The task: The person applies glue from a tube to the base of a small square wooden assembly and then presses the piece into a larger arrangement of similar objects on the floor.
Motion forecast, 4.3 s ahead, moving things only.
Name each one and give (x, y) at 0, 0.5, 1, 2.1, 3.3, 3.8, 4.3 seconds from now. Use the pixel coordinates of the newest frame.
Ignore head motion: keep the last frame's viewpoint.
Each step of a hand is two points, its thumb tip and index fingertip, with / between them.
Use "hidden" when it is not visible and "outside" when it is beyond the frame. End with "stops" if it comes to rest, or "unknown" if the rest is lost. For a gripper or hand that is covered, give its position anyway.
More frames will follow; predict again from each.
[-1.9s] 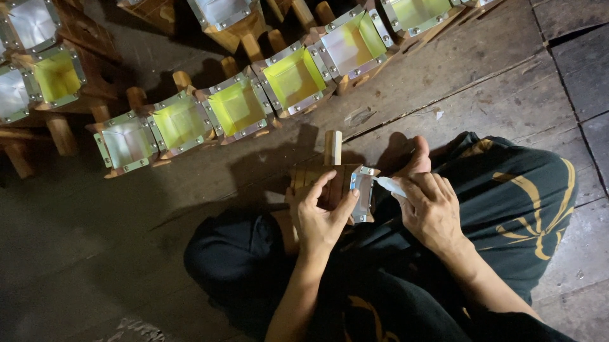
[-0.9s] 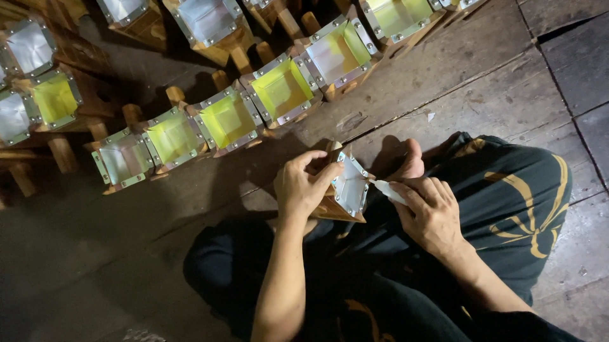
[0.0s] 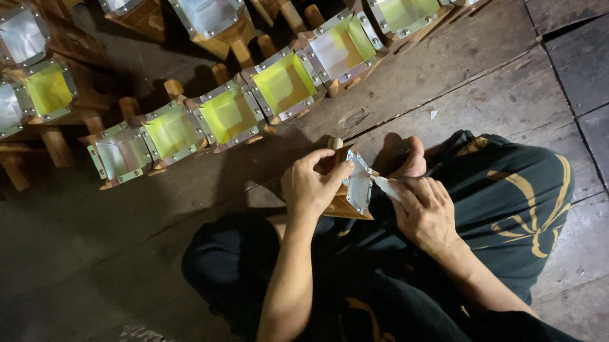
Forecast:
wooden box with clear plastic top: (346, 188) (333, 189) (336, 184) (339, 195) (343, 195) (333, 190) (333, 188)
small white glue tube: (387, 188) (387, 162) (387, 165) (381, 172) (379, 171) (400, 162) (392, 163)
left hand: (353, 164)/(332, 154) (330, 174)/(319, 163) (359, 227)/(310, 180) (335, 230)/(329, 158) (335, 229)/(334, 156) (330, 225)/(317, 154) (330, 224)/(316, 153)
right hand: (391, 190)/(388, 183) (387, 161)/(383, 161) (388, 167)/(384, 162) (383, 175)/(379, 167) (386, 170)/(379, 166) (397, 167)/(398, 155) (391, 166)/(390, 156)

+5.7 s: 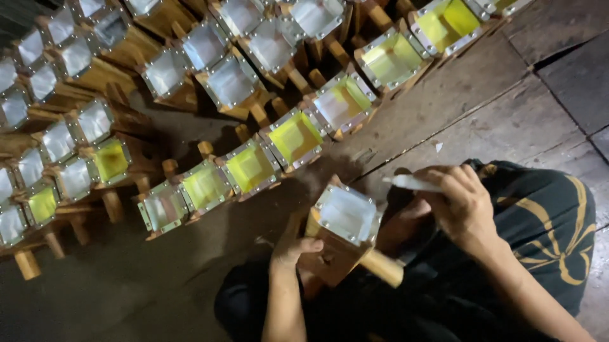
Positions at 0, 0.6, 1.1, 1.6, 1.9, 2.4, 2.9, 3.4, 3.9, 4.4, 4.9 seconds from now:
wooden box with clear plastic top: (340, 233) (354, 251) (355, 252) (354, 249) (354, 249) (353, 249) (355, 249) (347, 239) stops
small white glue tube: (411, 182) (387, 206) (390, 212) (388, 208) (398, 205) (374, 207) (369, 207) (403, 203) (394, 215) (388, 215) (381, 216)
left hand: (328, 248)/(329, 196) (326, 240)/(339, 234) (324, 236)/(341, 229) (338, 235)/(352, 227) (342, 257)/(354, 210) (346, 255)/(356, 208) (347, 251)/(354, 208) (339, 258)/(330, 196) (344, 264)/(329, 201) (349, 266)/(332, 205) (354, 266)/(332, 203)
right hand: (419, 189)/(416, 178) (406, 206)/(392, 199) (413, 210)/(393, 207) (406, 213)/(392, 208) (411, 207)/(401, 204) (387, 204)/(378, 208) (378, 202)/(377, 206) (411, 207)/(409, 198) (407, 216)/(400, 212) (402, 212)/(396, 218) (390, 222)/(393, 220)

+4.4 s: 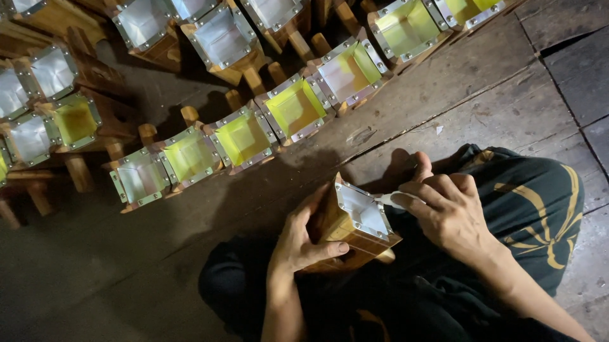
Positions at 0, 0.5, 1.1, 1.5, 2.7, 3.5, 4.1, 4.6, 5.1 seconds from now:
wooden box with clear plastic top: (350, 226) (351, 224) (348, 215) (340, 205) (324, 210) (329, 218) (313, 207) (319, 203) (341, 217)
small white glue tube: (393, 199) (383, 200) (403, 193) (414, 211) (384, 238) (419, 190) (389, 157) hidden hidden
left hand: (348, 251)/(331, 186) (354, 251)/(331, 184) (341, 252)/(314, 174) (346, 226)/(309, 213) (327, 231)/(336, 239) (330, 245)/(315, 253) (340, 227)/(276, 216) (338, 227)/(274, 209) (308, 241)/(322, 189)
right hand: (409, 198)/(400, 203) (394, 207)/(395, 205) (406, 202)/(402, 185) (415, 225)/(418, 206) (393, 240)/(387, 230) (417, 195)/(417, 183) (374, 170)/(384, 163) (388, 161)/(385, 143) (341, 220)/(309, 184)

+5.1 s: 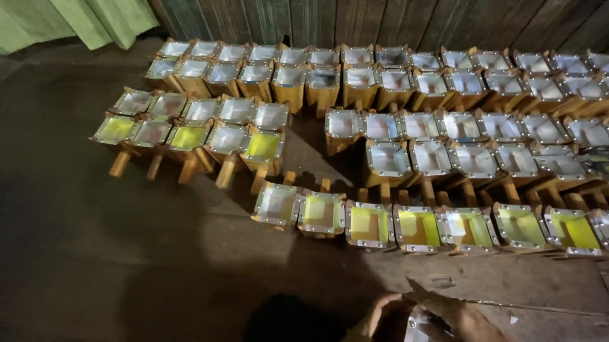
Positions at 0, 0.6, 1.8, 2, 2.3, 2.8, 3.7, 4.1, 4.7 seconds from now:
wooden box with clear plastic top: (419, 326) (377, 173) (343, 155) (342, 153) (345, 158) (348, 159) (343, 160) stops
wooden box with yellow plastic top: (264, 150) (264, 150) (264, 150) (264, 150) (264, 150) (264, 150) (263, 148) (260, 126) (372, 297)
left hand: (373, 331)/(396, 295) (313, 281)/(314, 256) (325, 273)/(326, 258) (326, 274)/(327, 259) (327, 275)/(328, 259) (328, 274)/(329, 259) (338, 271)/(336, 259) (339, 267)/(337, 257) (308, 281)/(317, 273)
right hand: (422, 327)/(408, 280) (393, 159)/(398, 152) (353, 160)/(353, 135) (348, 173)/(344, 169) (366, 181)/(366, 188) (362, 183)/(369, 191) (276, 152)/(284, 160) (279, 131)/(288, 141) (396, 291)/(399, 272)

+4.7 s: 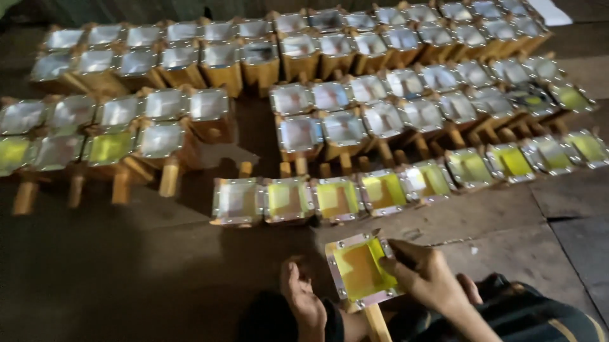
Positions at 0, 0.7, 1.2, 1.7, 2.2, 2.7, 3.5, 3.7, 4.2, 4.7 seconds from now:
small white glue tube: (412, 253) (412, 253) (412, 253) (412, 253) (412, 253) (412, 253) (440, 248) (443, 267) (427, 314) (422, 313)
wooden box with yellow plastic top: (362, 271) (377, 260) (381, 263) (393, 276) (392, 274) (385, 269) (376, 261) (382, 261) (389, 259) (388, 259)
left hand: (292, 269)/(299, 259) (362, 265)/(336, 249) (369, 272)/(343, 247) (392, 296)/(367, 269) (388, 295)/(364, 273) (370, 286)/(348, 268) (364, 281)/(344, 269) (381, 289)/(352, 274) (387, 296)/(362, 279) (388, 296)/(365, 280)
right hand: (383, 258)/(381, 239) (394, 259)/(393, 246) (396, 264)/(394, 248) (401, 270)/(411, 270) (406, 271)/(409, 270) (419, 247)/(428, 233) (437, 251)/(428, 253) (427, 279)/(439, 276) (427, 330)/(429, 305) (421, 325)/(424, 304)

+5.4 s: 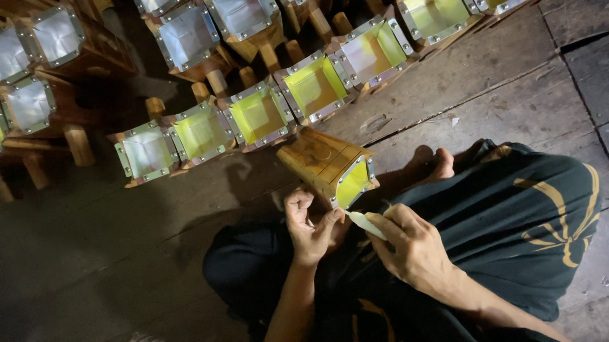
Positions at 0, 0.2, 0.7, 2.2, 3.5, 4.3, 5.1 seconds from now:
small white glue tube: (366, 224) (388, 207) (398, 196) (388, 195) (396, 210) (390, 212) (408, 199)
wooden box with yellow plastic top: (329, 170) (329, 170) (328, 170) (334, 171) (335, 199) (333, 200) (322, 202)
left hand: (339, 210)/(311, 200) (338, 210)/(309, 199) (341, 211)/(312, 203) (348, 214)/(320, 209) (366, 211)/(331, 184) (368, 211)/(336, 185) (361, 219)/(338, 190)
right hand: (369, 230)/(369, 211) (389, 222)/(390, 199) (398, 203)/(397, 190) (394, 200)/(394, 192) (403, 214)/(398, 210) (403, 211)/(393, 209) (412, 208)/(409, 195)

